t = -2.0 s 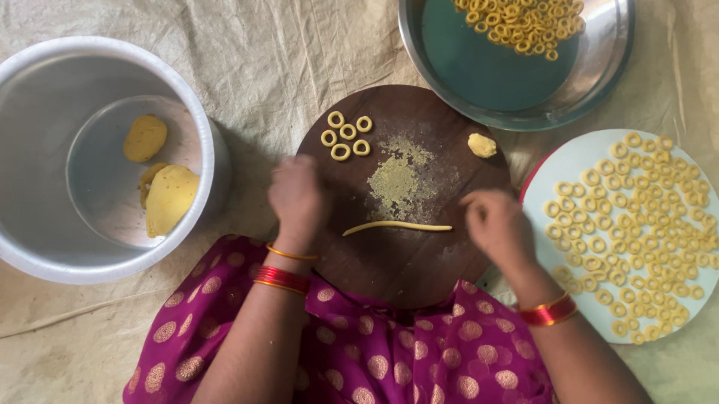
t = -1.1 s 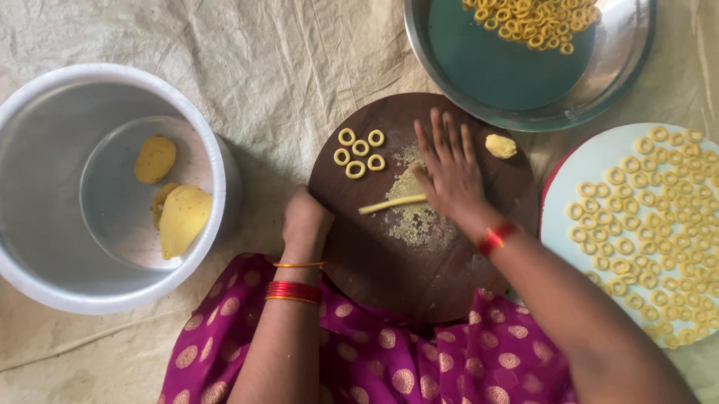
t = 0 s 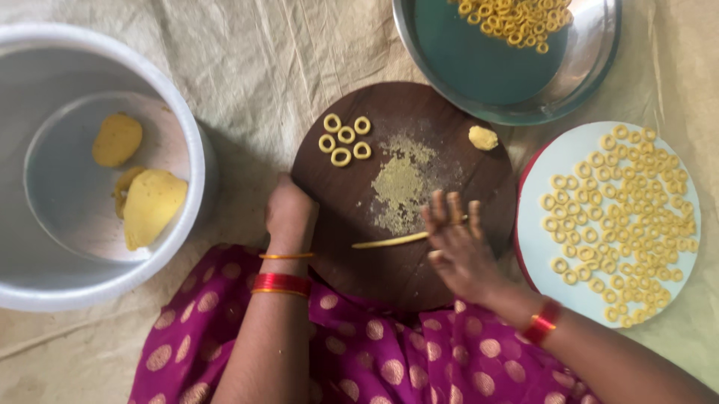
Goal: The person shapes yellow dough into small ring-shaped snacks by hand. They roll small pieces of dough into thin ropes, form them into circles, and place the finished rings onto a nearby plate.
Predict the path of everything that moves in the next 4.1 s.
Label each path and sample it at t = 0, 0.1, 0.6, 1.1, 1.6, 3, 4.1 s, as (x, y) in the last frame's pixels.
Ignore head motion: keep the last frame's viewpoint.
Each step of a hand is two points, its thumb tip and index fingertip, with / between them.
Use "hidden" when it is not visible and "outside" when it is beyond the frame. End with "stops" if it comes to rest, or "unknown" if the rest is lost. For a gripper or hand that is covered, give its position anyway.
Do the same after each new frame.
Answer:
yellow dough rope: (411, 238) (411, 236) (412, 239) (407, 215) (408, 205) (397, 230) (392, 219)
left hand: (306, 196)/(292, 186) (307, 197)/(293, 184) (306, 190)/(298, 188) (299, 190)/(300, 189) (308, 181)/(299, 178) (299, 155)/(266, 151) (321, 167)/(316, 178)
right hand: (430, 263)/(426, 214) (395, 260)/(394, 216) (373, 272)/(375, 217) (385, 195)/(366, 157) (329, 196)/(334, 143) (314, 256)/(311, 212) (336, 186)/(339, 145)

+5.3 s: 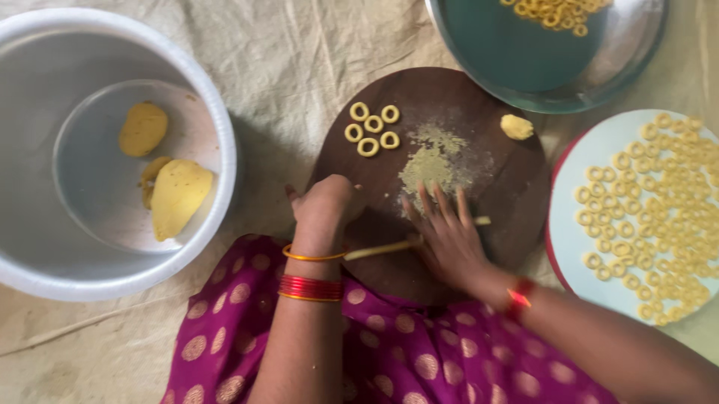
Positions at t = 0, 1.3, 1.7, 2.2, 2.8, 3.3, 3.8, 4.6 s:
yellow dough rope: (409, 244) (420, 247) (420, 204) (435, 184) (423, 224) (429, 243) (438, 235) (443, 207)
left hand: (359, 185)/(345, 200) (361, 191)/(344, 202) (357, 192)/(344, 203) (360, 187)/(340, 197) (355, 177)/(334, 189) (352, 167)/(341, 186) (358, 187)/(354, 189) (385, 220)/(381, 215)
right hand: (410, 238)/(408, 196) (443, 246)/(444, 201) (421, 188)/(436, 135) (439, 143)/(450, 96) (404, 213)/(390, 171) (396, 271)/(389, 226) (405, 234)/(410, 187) (502, 214)/(503, 207)

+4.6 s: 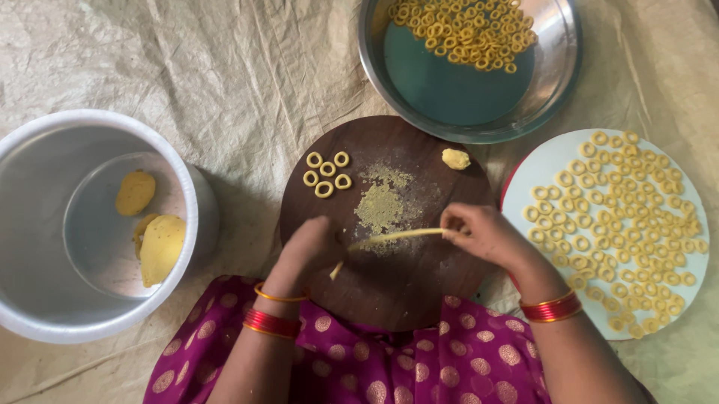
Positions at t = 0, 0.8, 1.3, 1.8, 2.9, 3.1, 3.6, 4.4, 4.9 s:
yellow dough rope: (393, 236) (375, 237) (376, 253) (372, 250) (385, 220) (392, 233) (382, 243) (385, 205) (389, 257)
left hand: (343, 253)/(341, 249) (295, 211)/(294, 210) (275, 199)/(257, 182) (287, 187)/(266, 182) (303, 222)/(281, 194) (302, 223)/(284, 196) (298, 223)/(283, 197) (311, 223)/(288, 200) (314, 221)/(286, 198)
right hand: (446, 237)/(447, 230) (309, 260)/(302, 220) (303, 298)/(304, 247) (290, 290)/(288, 244) (335, 190)/(348, 149) (360, 220)/(344, 188) (367, 239)/(372, 198) (368, 180)/(373, 139) (416, 254)/(422, 211)

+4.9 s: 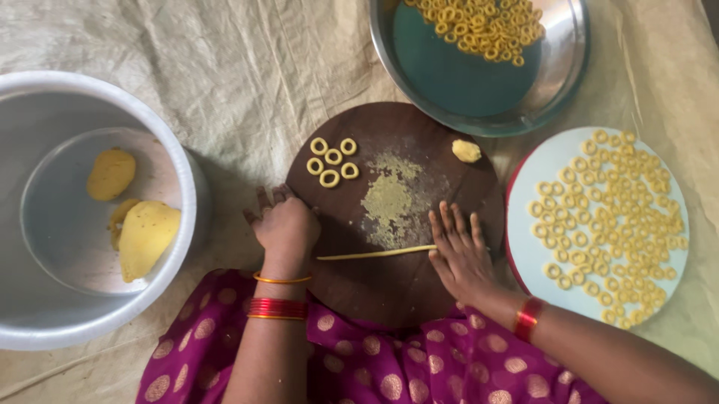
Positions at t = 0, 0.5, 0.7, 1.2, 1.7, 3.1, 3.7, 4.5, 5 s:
yellow dough rope: (400, 251) (404, 250) (403, 238) (409, 260) (410, 242) (412, 243) (410, 214) (406, 250) (404, 218)
left hand: (315, 211)/(283, 184) (315, 207)/(287, 188) (318, 206)/(285, 185) (319, 202)/(286, 185) (319, 199)/(286, 186) stops
right hand: (430, 249)/(435, 205) (428, 262)/(431, 212) (427, 222)/(433, 178) (437, 272)/(434, 222) (436, 251)/(434, 202) (468, 244)/(467, 196) (404, 182)/(408, 142) (407, 255)/(412, 203) (366, 187)/(375, 141)

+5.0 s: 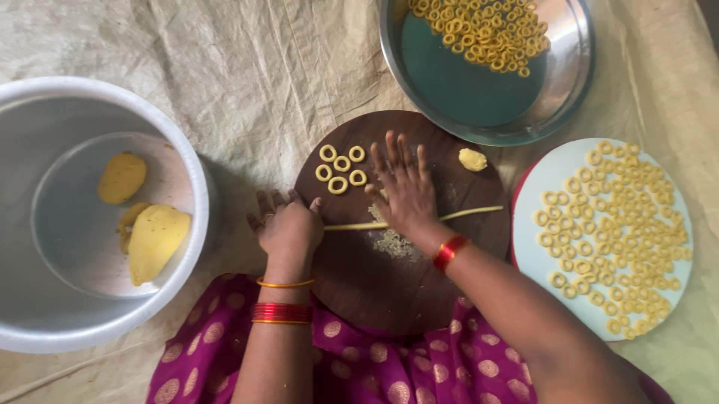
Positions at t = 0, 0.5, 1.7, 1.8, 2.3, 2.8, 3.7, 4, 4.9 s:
yellow dough rope: (402, 224) (403, 233) (399, 266) (394, 246) (397, 267) (393, 242) (394, 271) (394, 231) (392, 224)
left hand: (318, 201)/(290, 190) (319, 195)/(289, 189) (294, 168)/(281, 185) (290, 165)/(286, 188) (264, 156)/(274, 175) (247, 156)/(269, 162) (238, 152)/(280, 180) (246, 155)/(273, 168) (245, 150)/(266, 168)
right hand: (365, 193)/(374, 147) (360, 211)/(368, 167) (331, 295)/(324, 249) (323, 239)/(322, 195) (325, 308)/(320, 262) (283, 251)/(278, 221) (319, 321)/(318, 267) (315, 217)/(316, 174) (366, 184)/(382, 142)

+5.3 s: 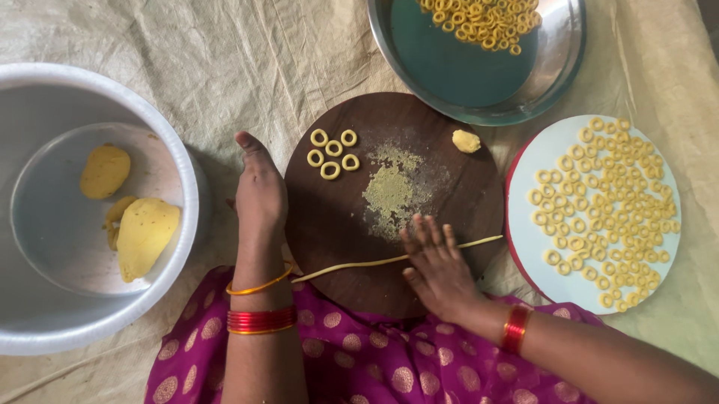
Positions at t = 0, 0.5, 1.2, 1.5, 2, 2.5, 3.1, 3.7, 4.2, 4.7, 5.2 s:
yellow dough rope: (397, 259) (394, 236) (394, 217) (399, 252) (397, 254) (385, 238) (385, 237) (387, 215) (389, 239) (393, 212) (386, 204)
left hand: (240, 134)/(254, 152) (255, 139)/(250, 159) (256, 140)/(241, 163) (261, 141)/(238, 163) (281, 146)/(255, 159) (257, 136)/(240, 153) (260, 136)/(240, 153) (254, 136)/(238, 153) (255, 137)/(234, 154) (256, 137)/(231, 154) (275, 144)/(228, 155)
right hand: (404, 270)/(405, 226) (397, 228)/(399, 183) (425, 193)/(424, 153) (449, 238)/(452, 192) (305, 297)/(306, 242) (283, 271)/(273, 231) (271, 275)/(262, 229) (331, 193)/(341, 148) (386, 269)/(389, 223) (390, 228)/(405, 174) (426, 182)/(437, 139)

